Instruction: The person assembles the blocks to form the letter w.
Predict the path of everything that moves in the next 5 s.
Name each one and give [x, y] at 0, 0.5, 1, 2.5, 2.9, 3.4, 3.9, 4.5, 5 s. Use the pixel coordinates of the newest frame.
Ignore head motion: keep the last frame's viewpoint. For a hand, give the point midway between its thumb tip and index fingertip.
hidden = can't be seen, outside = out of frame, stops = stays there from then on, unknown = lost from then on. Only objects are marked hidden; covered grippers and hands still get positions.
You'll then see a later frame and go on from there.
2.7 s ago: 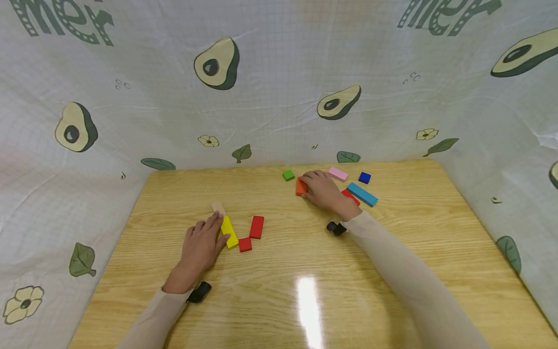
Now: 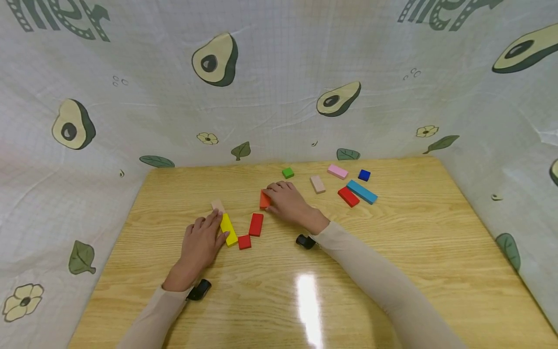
right hand: [264, 200] [264, 200] [263, 200] [259, 204] [259, 205] [263, 203] [279, 196] [293, 187] [293, 177]

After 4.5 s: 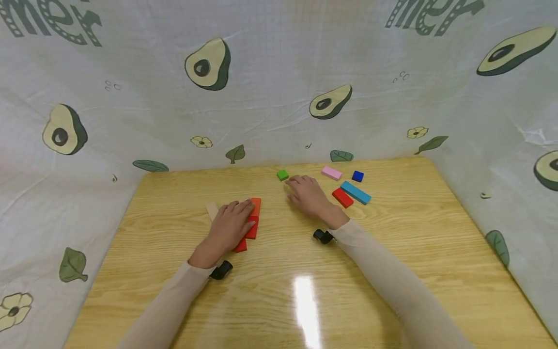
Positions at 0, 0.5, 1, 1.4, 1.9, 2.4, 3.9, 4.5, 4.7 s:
green square block: [282, 174] [282, 174] [282, 175] [282, 175] [282, 179] [278, 185] [265, 197] stops
right hand: [288, 189] [288, 179] [284, 176] [284, 175] [283, 178] [278, 186] [266, 197] stops

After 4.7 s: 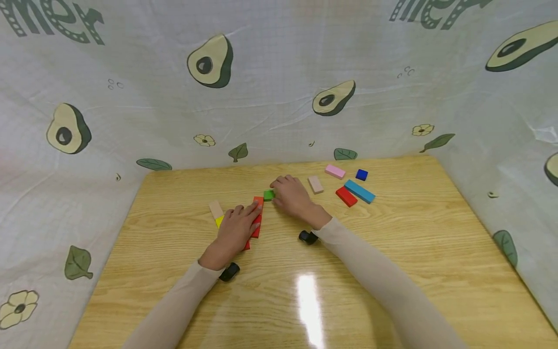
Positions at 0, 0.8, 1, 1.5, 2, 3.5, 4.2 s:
beige rectangular block: [316, 184] [315, 184] [315, 184] [315, 184] [315, 184] [296, 202] [287, 210]
right hand: [272, 194] [302, 189] [309, 188] [317, 186] [316, 184] [297, 204] [287, 211]

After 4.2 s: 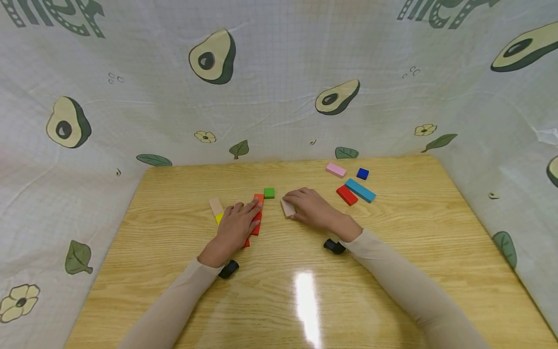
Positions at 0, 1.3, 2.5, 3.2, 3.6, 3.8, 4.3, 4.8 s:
right hand: [288, 208] [281, 208] [308, 201] [343, 198] [350, 198] stops

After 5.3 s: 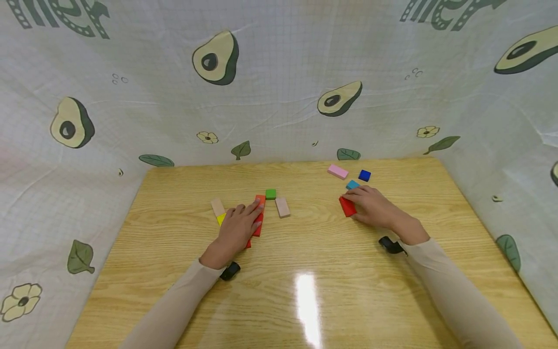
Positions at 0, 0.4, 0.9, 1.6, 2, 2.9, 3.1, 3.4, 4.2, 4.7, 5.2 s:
red rectangular block: [348, 207] [338, 210] [314, 223] [295, 232] [291, 231] [288, 227] stops
right hand: [351, 208] [342, 212] [316, 226] [295, 235] [291, 235] [288, 231] [288, 231] [287, 231] [312, 217] [340, 204] [366, 188]

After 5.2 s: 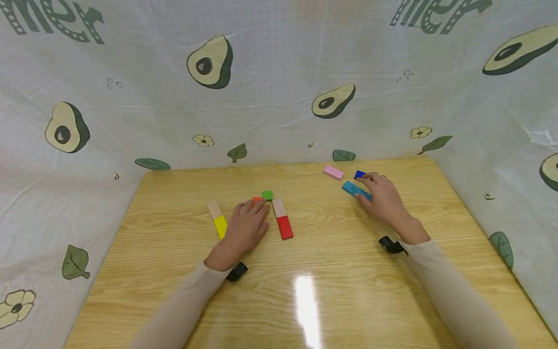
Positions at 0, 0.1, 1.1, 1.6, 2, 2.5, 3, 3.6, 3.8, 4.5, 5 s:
dark blue square block: [359, 175] [359, 175] [359, 176] [359, 176] [359, 175] [350, 184] [322, 219] [304, 237] [302, 240] stops
left hand: [270, 217] [273, 217] [286, 220] stops
right hand: [362, 188] [364, 186] [368, 176] [365, 177] [365, 176] [356, 185] [325, 221] [307, 242] [306, 244] [301, 245] [309, 232]

